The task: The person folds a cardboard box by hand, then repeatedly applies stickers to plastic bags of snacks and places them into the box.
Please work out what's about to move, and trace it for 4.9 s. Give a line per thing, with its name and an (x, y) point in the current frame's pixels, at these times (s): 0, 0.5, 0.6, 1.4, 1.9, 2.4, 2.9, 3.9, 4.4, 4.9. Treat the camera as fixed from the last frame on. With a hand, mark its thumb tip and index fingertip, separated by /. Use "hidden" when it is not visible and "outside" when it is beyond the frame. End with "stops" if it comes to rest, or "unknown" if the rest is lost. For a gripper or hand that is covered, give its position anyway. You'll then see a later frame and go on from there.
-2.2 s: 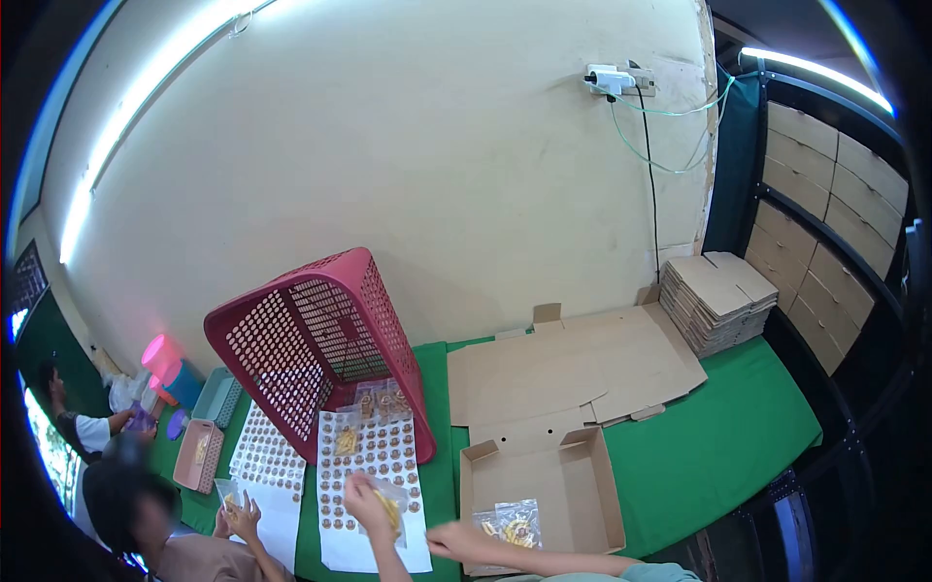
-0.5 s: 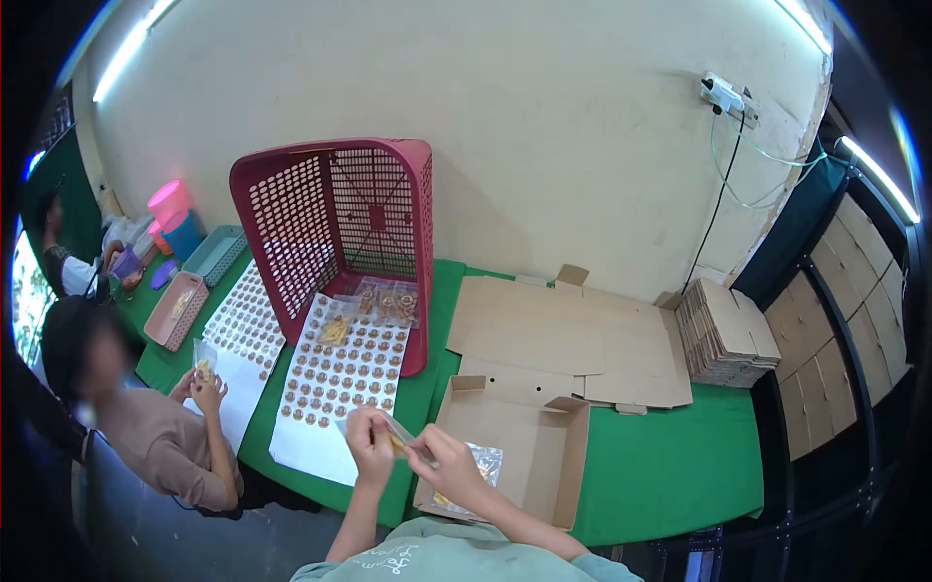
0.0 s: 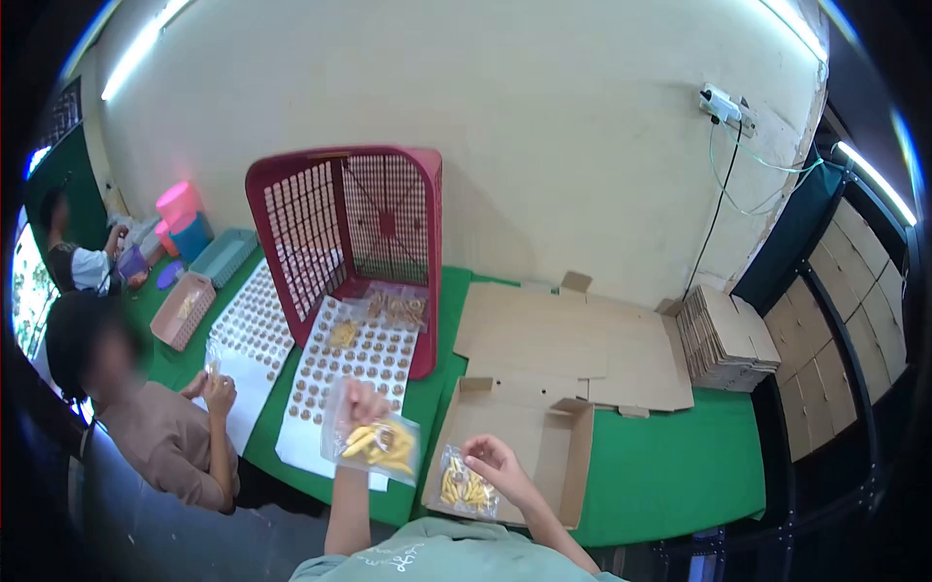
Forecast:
clear zip bag of yellow snack sticks: (374, 439) (538, 454) (522, 461) (504, 484) (491, 484) stops
clear zip bag of yellow snack sticks: (345, 332) (345, 332) (345, 332) (345, 332) (345, 332) (345, 332) (345, 332) (352, 322) (422, 373) (506, 467)
left hand: (345, 387)/(353, 400) (495, 460)/(509, 460) (509, 479)/(510, 477) (472, 500)/(469, 475) (472, 504)/(475, 465) (474, 499)/(472, 464) (375, 428)/(378, 420) (346, 335)/(339, 319) (415, 420)/(405, 386) (490, 463)/(494, 466)
right hand: (462, 461)/(464, 450) (540, 484)/(540, 477) (526, 492)/(524, 487) (504, 482)/(516, 473) (506, 486)/(529, 472) (493, 493)/(503, 476) (421, 451)/(448, 428) (424, 445)/(442, 424) (408, 382)/(413, 375) (518, 465)/(513, 463)

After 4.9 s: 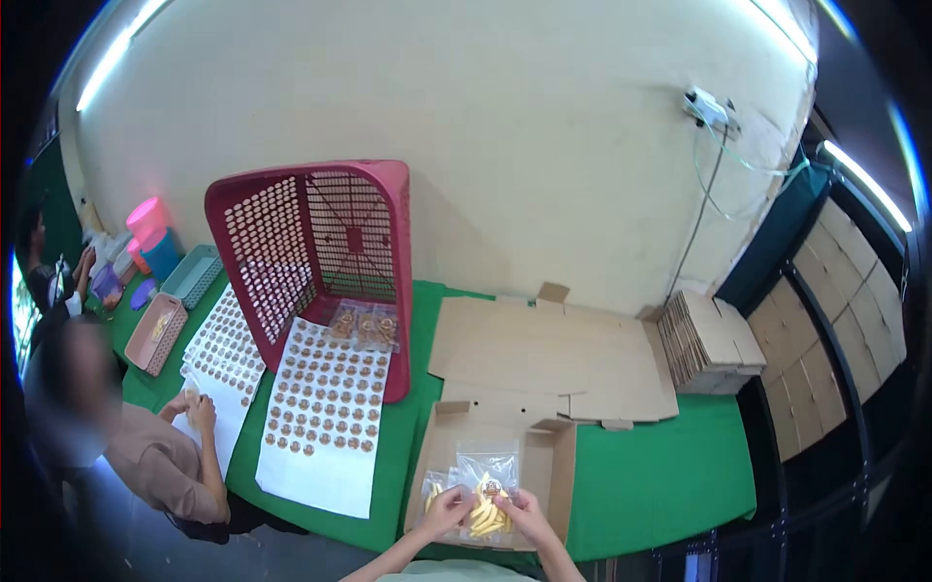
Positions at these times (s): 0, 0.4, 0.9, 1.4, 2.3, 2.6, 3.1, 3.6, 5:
clear zip bag of yellow snack sticks: (488, 495) (541, 511) (524, 502) (534, 499) (542, 466) stops
left hand: (470, 495)/(474, 496) (536, 516)/(530, 523) (525, 508)/(522, 501) (533, 503)/(532, 500) (553, 471)/(546, 464) (554, 469)/(548, 465) (559, 472)/(554, 470) (554, 475)/(548, 468) (551, 462)/(545, 464)
right hand: (499, 496)/(494, 493) (566, 513)/(559, 507) (546, 504)/(540, 500) (551, 500)/(543, 500) (561, 472)/(556, 465) (563, 471)/(555, 465) (560, 473)/(555, 469) (570, 471)/(562, 473) (557, 472)/(554, 469)

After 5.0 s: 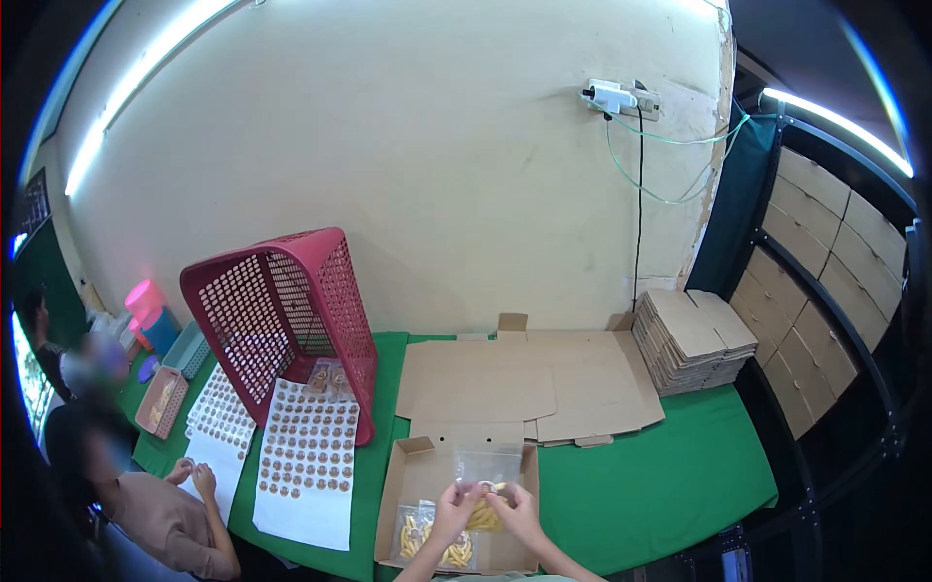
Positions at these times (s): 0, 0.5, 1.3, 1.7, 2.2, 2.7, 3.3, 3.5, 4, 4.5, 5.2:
clear zip bag of yellow snack sticks: (488, 487) (503, 498) (502, 501) (493, 502) (495, 495) (489, 489) (482, 488) (486, 490) (476, 494) (473, 496) (468, 512)
left hand: (478, 485)/(477, 487) (506, 507)/(497, 504) (502, 500)/(501, 498) (491, 496)/(494, 501) (492, 505)/(488, 503) (485, 496)/(483, 493) (482, 488)/(483, 487) (485, 493)/(485, 489) (472, 497)/(470, 493) (468, 498)/(468, 494) (465, 504)/(464, 504)
right hand: (491, 495)/(491, 493) (514, 491)/(508, 500) (505, 512)/(506, 509) (501, 514)/(503, 510) (505, 501)/(503, 499) (492, 488)/(495, 490) (492, 483)/(490, 487) (495, 485)/(492, 487) (484, 500)/(484, 500) (477, 505)/(479, 496) (474, 501)/(480, 492)

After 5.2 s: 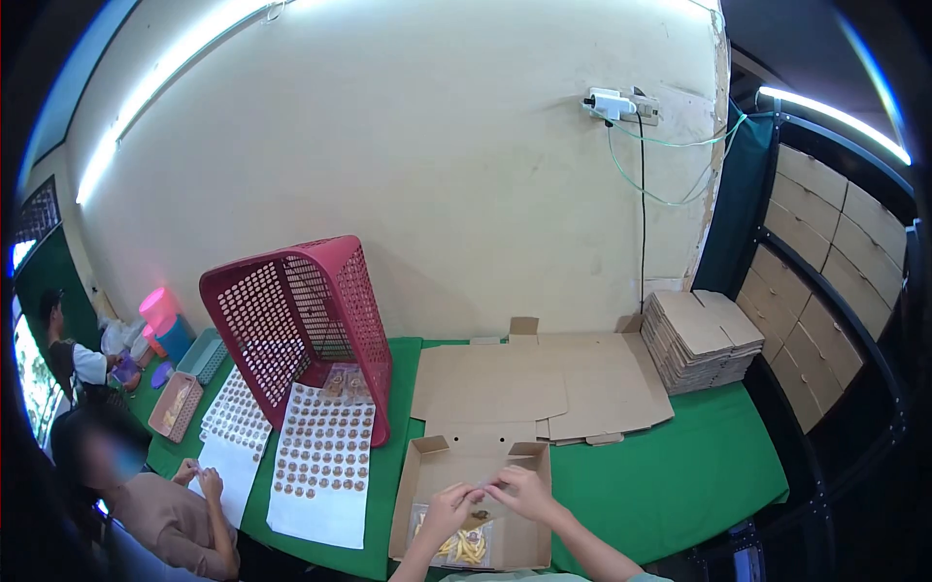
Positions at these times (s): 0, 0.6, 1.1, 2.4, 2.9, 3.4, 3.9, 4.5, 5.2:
clear zip bag of yellow snack sticks: (482, 502) (476, 517) (473, 501) (490, 505) (464, 502) (505, 471) (467, 478) (489, 474) (496, 492)
left hand: (480, 493)/(478, 494) (476, 503)/(473, 504) (464, 471)/(459, 476) (483, 493)/(487, 493) (444, 471)/(452, 476) (478, 497)/(456, 469) (459, 499)/(463, 492) (469, 498)/(477, 520) (473, 507)/(476, 527)
right hand: (488, 491)/(494, 482) (485, 505)/(492, 504) (486, 503)/(491, 501) (487, 497)/(503, 495) (479, 504)/(491, 507) (532, 480)/(530, 487) (508, 500)/(511, 491) (521, 496)/(524, 515) (525, 505)/(526, 518)

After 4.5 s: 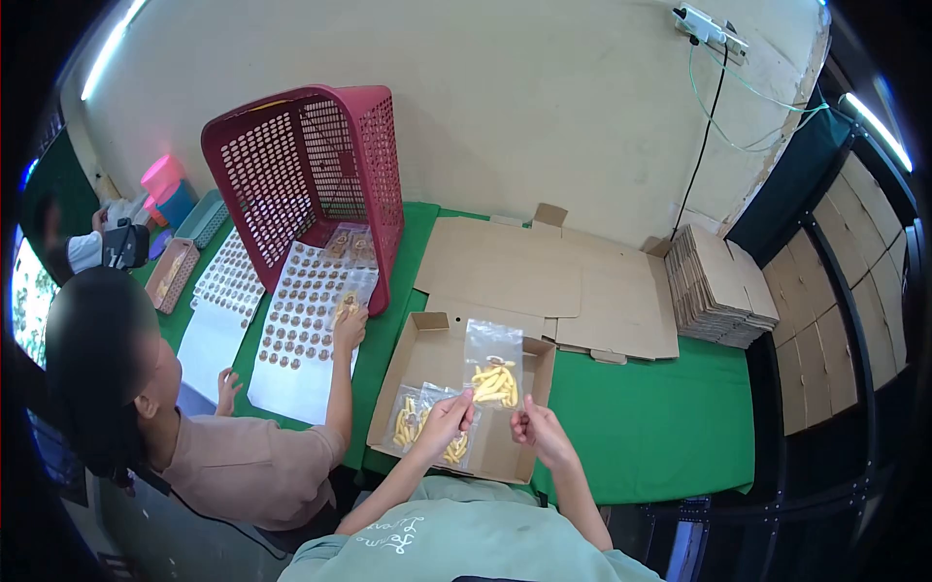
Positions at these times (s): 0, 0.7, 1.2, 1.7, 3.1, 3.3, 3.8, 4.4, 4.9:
clear zip bag of yellow snack sticks: (494, 368) (498, 391) (485, 431) (468, 431) (501, 430) (479, 424) (469, 431) (462, 427) (461, 436)
left hand: (467, 392)/(470, 419) (469, 404)/(469, 428) (460, 420)/(459, 438) (459, 452)/(460, 467) (498, 437)/(479, 442) (455, 423)/(444, 412) (392, 399)/(390, 386) (390, 404)/(390, 391) (364, 396)/(368, 384)
right hand: (523, 401)/(522, 424) (525, 412)/(524, 428) (489, 462)/(490, 478) (488, 475)/(482, 485) (512, 426)/(501, 424) (493, 414)/(482, 417) (477, 426)/(496, 412) (457, 439)/(468, 413) (455, 458)/(463, 456)

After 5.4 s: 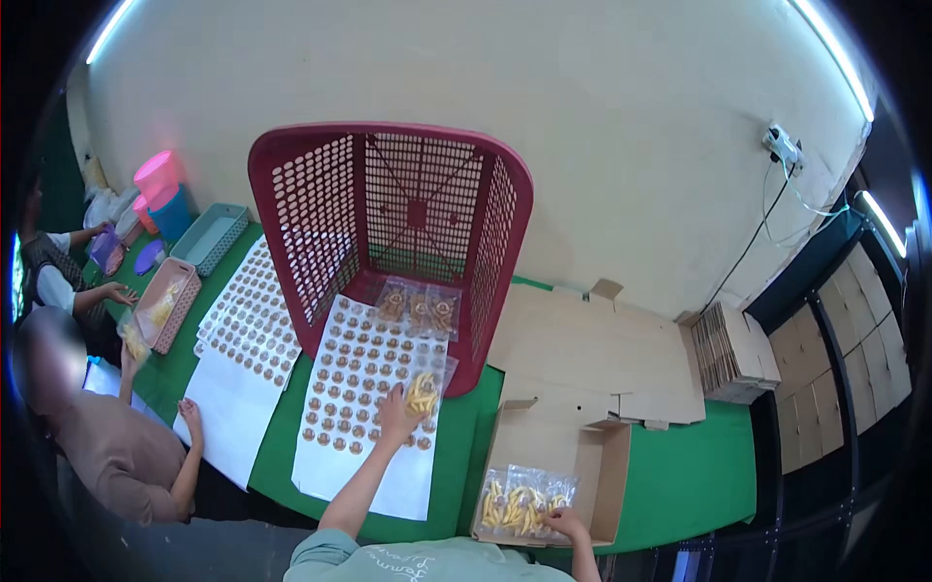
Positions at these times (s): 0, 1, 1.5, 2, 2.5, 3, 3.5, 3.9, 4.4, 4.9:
clear zip bag of yellow snack sticks: (425, 386) (537, 506) (585, 509) (597, 497) (567, 487) (535, 491) (546, 475) (544, 471) (566, 472) (561, 460)
left hand: (425, 413)/(400, 385) (535, 512)/(529, 505) (594, 519)/(582, 512) (612, 516)/(598, 509) (573, 508)/(560, 491) (546, 504)/(536, 489) (551, 486)/(542, 469) (551, 483)/(543, 476) (573, 491)/(563, 472) (571, 475)/(562, 463)
right hand: (542, 522)/(546, 520) (546, 510)/(540, 506) (600, 510)/(590, 512) (616, 494)/(602, 500) (586, 497)/(575, 499) (555, 498)/(544, 500) (561, 481)/(552, 479) (550, 495)/(551, 480) (582, 474)/(572, 476) (577, 479)/(571, 460)

